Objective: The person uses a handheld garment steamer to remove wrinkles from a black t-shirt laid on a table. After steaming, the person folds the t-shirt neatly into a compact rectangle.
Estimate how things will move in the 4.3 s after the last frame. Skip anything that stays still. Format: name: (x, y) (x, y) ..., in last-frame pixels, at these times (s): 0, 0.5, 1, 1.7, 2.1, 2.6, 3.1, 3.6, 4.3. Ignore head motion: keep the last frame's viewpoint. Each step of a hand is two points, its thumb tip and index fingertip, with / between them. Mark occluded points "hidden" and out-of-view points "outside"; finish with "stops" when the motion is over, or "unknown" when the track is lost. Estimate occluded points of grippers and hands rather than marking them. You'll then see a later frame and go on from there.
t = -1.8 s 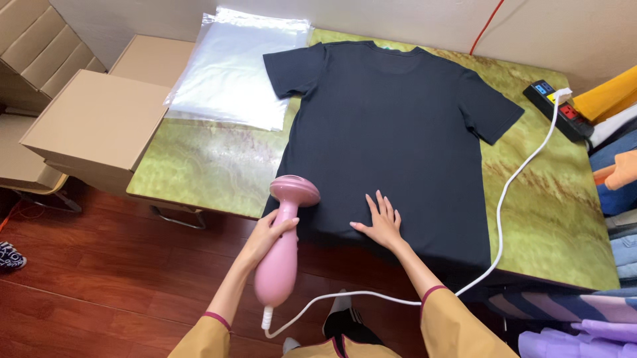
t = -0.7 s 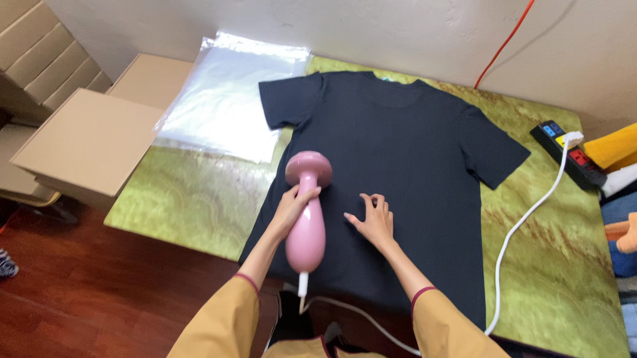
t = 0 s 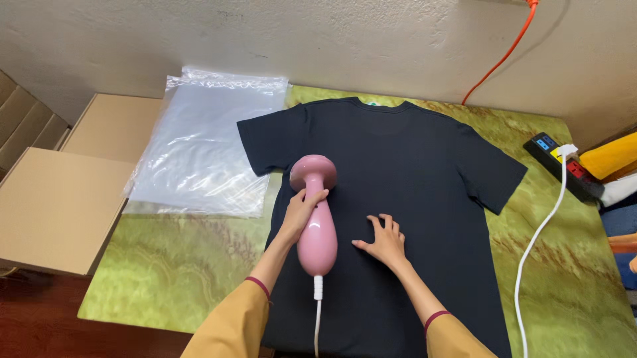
pink handheld garment steamer: (316, 211) (317, 188) (328, 160) (331, 132) (299, 145) (273, 153) (283, 137) (256, 163) (354, 205)
left hand: (329, 190)/(319, 190) (326, 164)/(314, 167) (338, 136)/(325, 141) (340, 109)/(329, 113) (305, 122)/(301, 127) (281, 129)/(276, 134) (289, 111)/(281, 118) (260, 136)/(254, 143) (346, 183)/(349, 183)
right hand: (354, 244)/(369, 219) (351, 216)/(370, 192) (351, 213)/(370, 190) (361, 201)/(372, 189) (358, 202)/(370, 195) (350, 205)/(366, 192) (350, 206)/(365, 191) (348, 198)/(363, 187) (357, 228)/(351, 214)

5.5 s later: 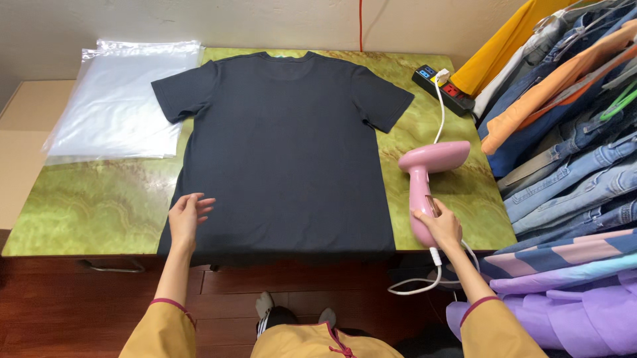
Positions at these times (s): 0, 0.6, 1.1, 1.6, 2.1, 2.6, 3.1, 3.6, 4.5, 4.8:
pink handheld garment steamer: (423, 189) (396, 184) (430, 177) (437, 175) stops
black t-shirt: (284, 151) (284, 151) (284, 151) (284, 151) (282, 149) (283, 149) (281, 148) (282, 138) stops
left hand: (195, 196)/(204, 195) (196, 194)/(205, 191) (182, 203)/(191, 201) (186, 206)/(192, 205) (166, 238)/(159, 240) (173, 245)/(166, 248) (157, 226)/(157, 229) (175, 175)/(169, 172) (203, 194)/(195, 181) (195, 196)/(193, 187)
right hand: (412, 211)/(431, 199) (397, 208)/(408, 191) (428, 199)/(442, 183) (437, 197)/(451, 183) (386, 235)/(395, 236) (393, 245)/(401, 248) (410, 224)/(413, 225) (395, 175)/(402, 175) (365, 203)/(374, 184) (368, 203)/(381, 188)

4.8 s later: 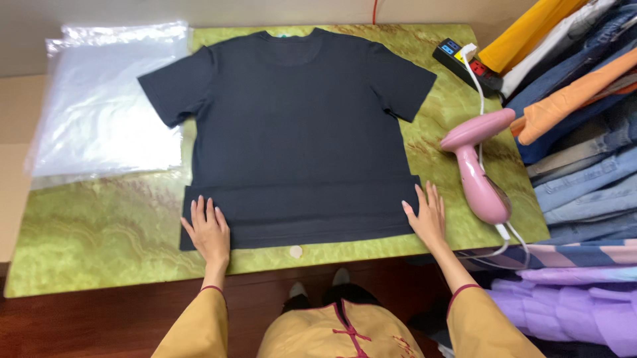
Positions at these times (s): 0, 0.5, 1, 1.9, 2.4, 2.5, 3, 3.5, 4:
pink handheld garment steamer: (471, 166) (475, 170) (487, 172) (384, 205) (379, 204) (387, 202) (398, 202) (383, 213) (402, 205)
left hand: (217, 210)/(212, 200) (281, 211)/(274, 200) (287, 208)/(275, 197) (286, 197)/(282, 180) (287, 199)/(282, 182) (290, 198)/(283, 182) (292, 199)/(283, 182) (291, 199)/(284, 182) (313, 196)/(311, 181)
right hand: (404, 204)/(416, 186) (457, 188)/(483, 164) (476, 186)/(492, 166) (398, 220)/(374, 194) (371, 214)/(371, 209) (376, 213)/(376, 207) (388, 213)/(388, 205) (378, 230)/(373, 215) (396, 216)/(392, 211)

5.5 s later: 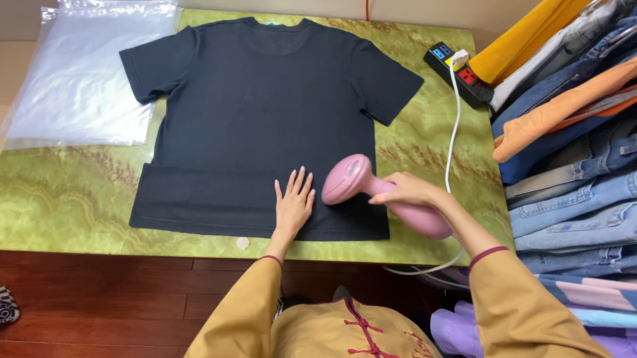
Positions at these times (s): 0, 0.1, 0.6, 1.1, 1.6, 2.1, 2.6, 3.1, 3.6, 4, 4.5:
pink handheld garment steamer: (384, 192) (386, 194) (406, 199) (445, 211) (370, 218) (430, 219) (446, 235) (409, 220) (429, 231) (433, 246) (414, 230)
left hand: (314, 191)/(312, 174) (316, 193)/(314, 174) (336, 197)/(338, 179) (331, 196)/(333, 179) (293, 201)/(286, 184) (300, 199)/(294, 181) (350, 209)/(339, 186) (365, 223)/(351, 181) (365, 222)/(352, 180) (364, 232)/(373, 189) (362, 231)/(366, 185)
right hand: (370, 203)/(378, 199) (372, 201)/(381, 200) (395, 207)/(399, 205) (432, 215)/(439, 216) (357, 235)/(350, 210) (419, 228)/(409, 211) (431, 237)/(432, 222) (393, 210)/(403, 204) (406, 224)/(416, 211) (412, 243)/(418, 231) (390, 228)/(398, 213)

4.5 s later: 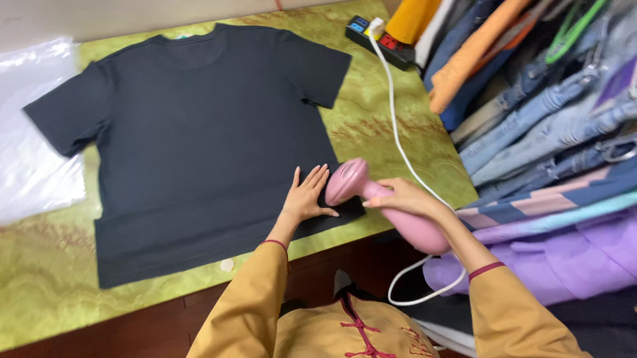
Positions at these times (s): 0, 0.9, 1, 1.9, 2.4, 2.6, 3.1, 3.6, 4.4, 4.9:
pink handheld garment steamer: (384, 201) (298, 210) (274, 208) (203, 254) (139, 320) (148, 281) (99, 288) (82, 345) (301, 207) (366, 196)
left hand: (340, 217)/(330, 172) (230, 238)/(207, 207) (230, 238)/(205, 208) (175, 229)/(195, 226) (132, 282)/(142, 285) (141, 248)/(149, 251) (88, 258)/(100, 259) (74, 310)/(87, 309) (207, 213)/(215, 213) (122, 242)/(128, 246)
right hand: (363, 206)/(366, 190) (278, 221)/(279, 209) (251, 221)/(255, 206) (195, 234)/(211, 227) (244, 232)/(238, 206) (242, 231)/(238, 205) (243, 233)/(238, 206) (241, 232)/(237, 206) (288, 231)/(298, 211) (354, 223)/(371, 198)

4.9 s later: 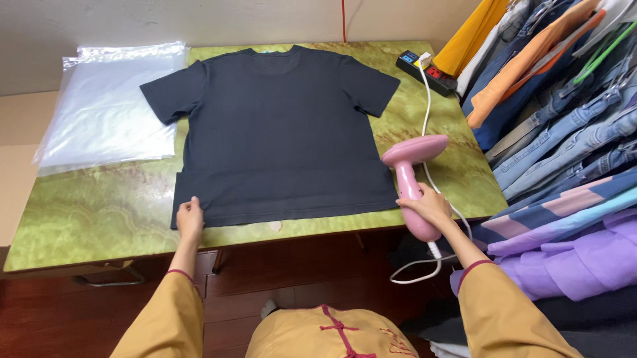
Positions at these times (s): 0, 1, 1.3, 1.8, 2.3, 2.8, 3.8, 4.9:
pink handheld garment steamer: (410, 185) (429, 170) stops
black t-shirt: (281, 135) (284, 132) (283, 132) (284, 153) (283, 171) (283, 142) (286, 125) (278, 115)
left hand: (194, 197)/(195, 204) (191, 210)/(183, 218) (183, 207)/(179, 213) (161, 245)/(156, 251) (161, 274)/(157, 282) (156, 219)/(157, 223) (181, 144)/(179, 152) (227, 129)/(217, 121)
right hand: (399, 202)/(414, 187) (390, 190)/(402, 195) (399, 188)/(403, 192) (418, 209)/(421, 210) (422, 239)/(423, 241) (426, 191)/(427, 198) (387, 122)/(388, 128) (337, 126)/(346, 116)

